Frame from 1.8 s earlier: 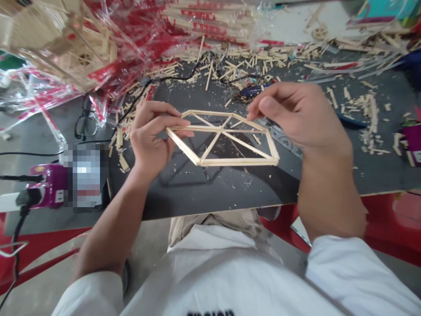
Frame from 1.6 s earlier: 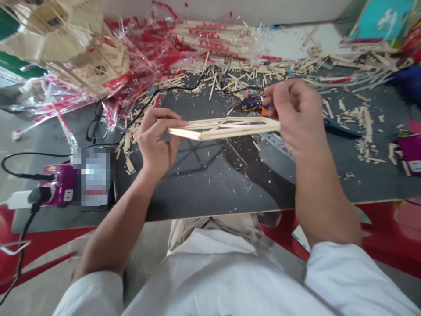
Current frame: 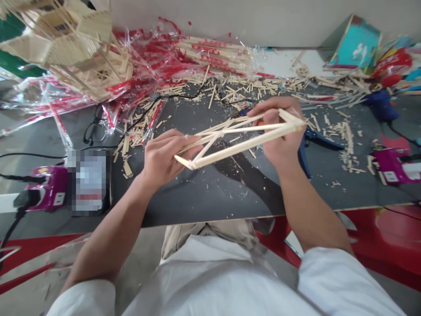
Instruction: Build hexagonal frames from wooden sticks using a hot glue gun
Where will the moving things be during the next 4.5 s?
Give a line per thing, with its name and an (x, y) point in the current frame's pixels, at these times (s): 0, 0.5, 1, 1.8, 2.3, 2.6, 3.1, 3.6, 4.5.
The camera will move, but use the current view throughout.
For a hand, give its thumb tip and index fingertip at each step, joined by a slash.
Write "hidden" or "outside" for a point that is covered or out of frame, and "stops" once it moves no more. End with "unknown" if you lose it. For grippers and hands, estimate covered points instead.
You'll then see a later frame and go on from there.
hexagonal wooden stick frame: (230, 135) (224, 129) (231, 140) (232, 141) (234, 142) (234, 142) (230, 127) (230, 125) (209, 119)
blue hot glue gun with orange trigger: (249, 113) (249, 113) (249, 113) (249, 113) (249, 113) (249, 113) (249, 113) (249, 113) (266, 108)
left hand: (199, 151)/(200, 145) (194, 142)/(195, 139) (202, 148)/(203, 145) (199, 146)/(203, 144) (202, 147)/(200, 148) (202, 147)/(200, 148) (198, 142)/(194, 139) (196, 139)/(191, 136) (185, 124)/(187, 133)
right hand: (267, 109)/(255, 110) (259, 111)/(274, 89) (217, 144)/(208, 133) (220, 142)/(210, 138) (222, 143)/(211, 139) (222, 143)/(211, 140) (220, 140)/(218, 125) (235, 135)/(234, 132) (268, 116)/(271, 116)

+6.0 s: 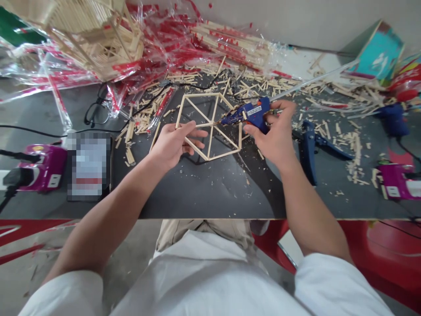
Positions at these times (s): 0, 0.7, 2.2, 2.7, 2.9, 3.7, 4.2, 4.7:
hexagonal wooden stick frame: (212, 124) (213, 124) (212, 123) (212, 122) (213, 122) (217, 90) (225, 93) (225, 94)
blue hot glue gun with orange trigger: (252, 111) (252, 113) (250, 114) (250, 114) (250, 114) (269, 103) (274, 103) (271, 106)
left hand: (200, 121)/(196, 133) (198, 123)/(196, 134) (197, 122)/(195, 132) (198, 122)/(196, 132) (198, 123)/(197, 132) (200, 119)/(192, 120) (199, 127)/(194, 122) (200, 129)/(195, 125)
right hand: (245, 126)/(264, 103) (240, 128)/(265, 109) (239, 128)/(261, 109) (239, 129)/(261, 110) (238, 129)/(260, 110) (251, 122)/(282, 94) (252, 120)/(292, 97) (248, 123)/(291, 94)

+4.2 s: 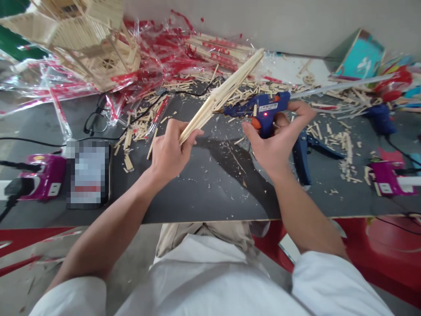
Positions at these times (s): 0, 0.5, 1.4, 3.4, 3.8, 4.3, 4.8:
hexagonal wooden stick frame: (217, 100) (218, 101) (216, 105) (221, 160) (220, 153) (225, 153) (225, 153)
blue hot glue gun with orange trigger: (262, 109) (259, 112) (260, 112) (274, 117) stops
short wooden stick: hidden hidden hidden hidden (203, 93) (209, 133) (210, 145)
left hand: (194, 132)/(190, 127) (195, 135)/(191, 130) (196, 134)/(191, 132) (201, 160)/(194, 160) (204, 163)/(198, 166) (194, 137)/(194, 143) (197, 143)/(200, 142)

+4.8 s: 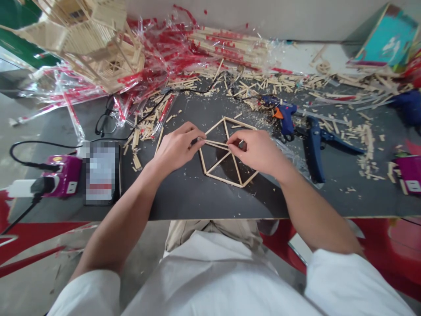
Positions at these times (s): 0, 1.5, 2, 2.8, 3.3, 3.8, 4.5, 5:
hexagonal wooden stick frame: (232, 151) (232, 151) (226, 149) (220, 146) stops
short wooden stick: (215, 143) (215, 148) (234, 129) (235, 148) (241, 148) (238, 149) (232, 148) (226, 124)
left hand: (202, 141)/(205, 140) (205, 147)/(203, 146) (205, 154)/(195, 151) (216, 150)/(217, 148) (229, 148)/(225, 149) (231, 149)/(226, 152) (224, 140)/(225, 142) (214, 130)/(215, 133)
right hand: (230, 147)/(228, 148) (230, 148)/(231, 152) (247, 136)/(249, 140) (246, 147)/(249, 151) (253, 139)/(251, 143) (243, 148)/(243, 151) (240, 148)/(242, 151) (275, 110)/(283, 109)

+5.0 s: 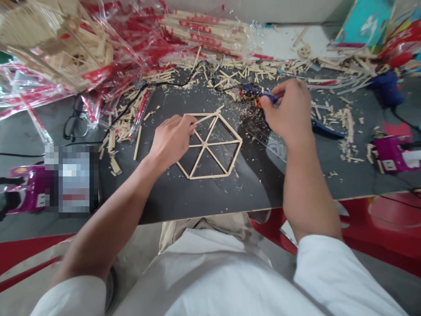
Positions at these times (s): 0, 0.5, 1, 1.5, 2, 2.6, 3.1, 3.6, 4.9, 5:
blue hot glue gun with orange trigger: (265, 97) (258, 95) (249, 94) (240, 112) (238, 108) (243, 113) (237, 116) stops
short wooden stick: (206, 118) (190, 108) (188, 104) (192, 106) (204, 107) (158, 92) (188, 106) stops
left hand: (193, 125)/(196, 128) (180, 120)/(183, 120) (176, 113)/(181, 115) (178, 111)/(182, 115) (212, 130)/(206, 124) (167, 98)/(165, 108) (184, 121)/(182, 117) stops

